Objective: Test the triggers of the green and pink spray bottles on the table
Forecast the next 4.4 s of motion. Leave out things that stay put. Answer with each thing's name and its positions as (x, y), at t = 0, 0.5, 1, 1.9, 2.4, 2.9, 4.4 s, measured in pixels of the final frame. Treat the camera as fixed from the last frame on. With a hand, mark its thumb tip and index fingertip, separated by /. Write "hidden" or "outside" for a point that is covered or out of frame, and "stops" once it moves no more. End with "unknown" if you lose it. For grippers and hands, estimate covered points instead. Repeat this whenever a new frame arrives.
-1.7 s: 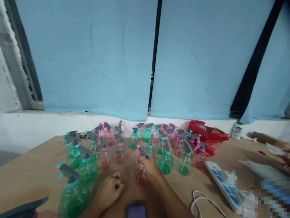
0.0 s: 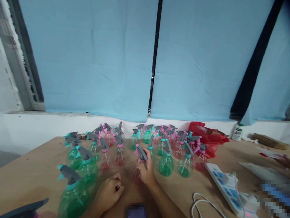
pink spray bottle: (140, 168) (135, 154) (134, 148) stops
pink spray bottle: (120, 153) (120, 153) (120, 153) (120, 152) (136, 166) hidden (139, 174)
right hand: (138, 159)/(140, 150) (135, 151)/(137, 143) (132, 149)/(139, 140) (123, 146)/(121, 141) (137, 154)/(138, 152) unknown

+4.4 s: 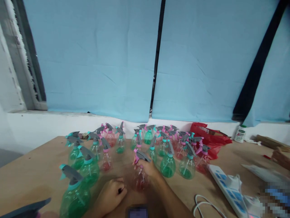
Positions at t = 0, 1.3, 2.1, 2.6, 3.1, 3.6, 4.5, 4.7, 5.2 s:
pink spray bottle: (140, 174) (140, 173) (139, 172) (129, 163) (125, 154) stops
pink spray bottle: (106, 157) (106, 157) (106, 157) (106, 157) (106, 157) (105, 157) (140, 169) stops
right hand: (137, 162)/(135, 160) (136, 161)/(133, 157) (135, 159)/(133, 155) (126, 156)/(123, 152) (122, 145)/(123, 143) (102, 144)/(107, 136) (139, 152)/(140, 155) (135, 157)/(136, 153) (135, 159)/(131, 157)

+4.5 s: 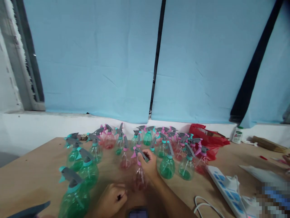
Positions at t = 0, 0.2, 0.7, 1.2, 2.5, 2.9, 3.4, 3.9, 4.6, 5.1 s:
pink spray bottle: (140, 171) (139, 173) (140, 172) (140, 173) (139, 172) (139, 172) (139, 171) (136, 167) (110, 161) (110, 160)
left hand: (124, 195)/(117, 201) (125, 195)/(117, 201) (124, 194)/(117, 201) (124, 196)/(118, 203) (124, 197)/(118, 203) (125, 197)/(118, 204) (124, 198)/(118, 204) (124, 200)/(118, 206) (124, 202)/(117, 206) (126, 200)/(121, 208)
right hand: (139, 154)/(140, 157) (135, 159)/(136, 155) (135, 161)/(131, 160) (136, 161)/(134, 160) (136, 162)/(133, 159) (136, 161)/(134, 159) (135, 159)/(133, 158) (137, 152)/(136, 151) (106, 147)/(106, 145) (99, 148)/(101, 141)

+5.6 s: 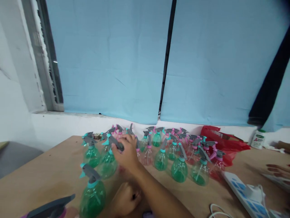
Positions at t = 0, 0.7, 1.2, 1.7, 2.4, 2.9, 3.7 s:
green spray bottle: (109, 160) (154, 176) (157, 181) stops
left hand: (139, 197)/(136, 202) (136, 194)/(131, 198) (136, 194)/(131, 198) (139, 195)/(132, 198) (138, 196)/(133, 199) stops
right hand: (113, 146)/(116, 146) (151, 157)/(155, 158) (152, 169)/(147, 169) (153, 168)/(146, 164) (153, 167)/(148, 165) stops

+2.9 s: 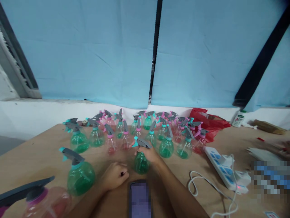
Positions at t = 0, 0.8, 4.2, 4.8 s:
green spray bottle: (142, 159) (142, 158) hidden (92, 151)
green spray bottle: (81, 174) (81, 174) (89, 165) (139, 152)
right hand: (138, 149)/(133, 147) (138, 148)/(134, 147) (86, 152)/(98, 154) (135, 138)/(138, 136)

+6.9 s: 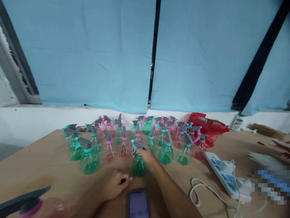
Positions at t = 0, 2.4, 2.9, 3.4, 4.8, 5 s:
green spray bottle: (139, 161) (62, 176) (66, 172) stops
pink spray bottle: (36, 209) (36, 209) (31, 215) (119, 160) (139, 160) (139, 159)
right hand: (135, 151)/(131, 150) (59, 160)/(65, 154) outside/(29, 209) (120, 136)/(123, 137) (136, 150)/(134, 149) (135, 150)/(134, 150)

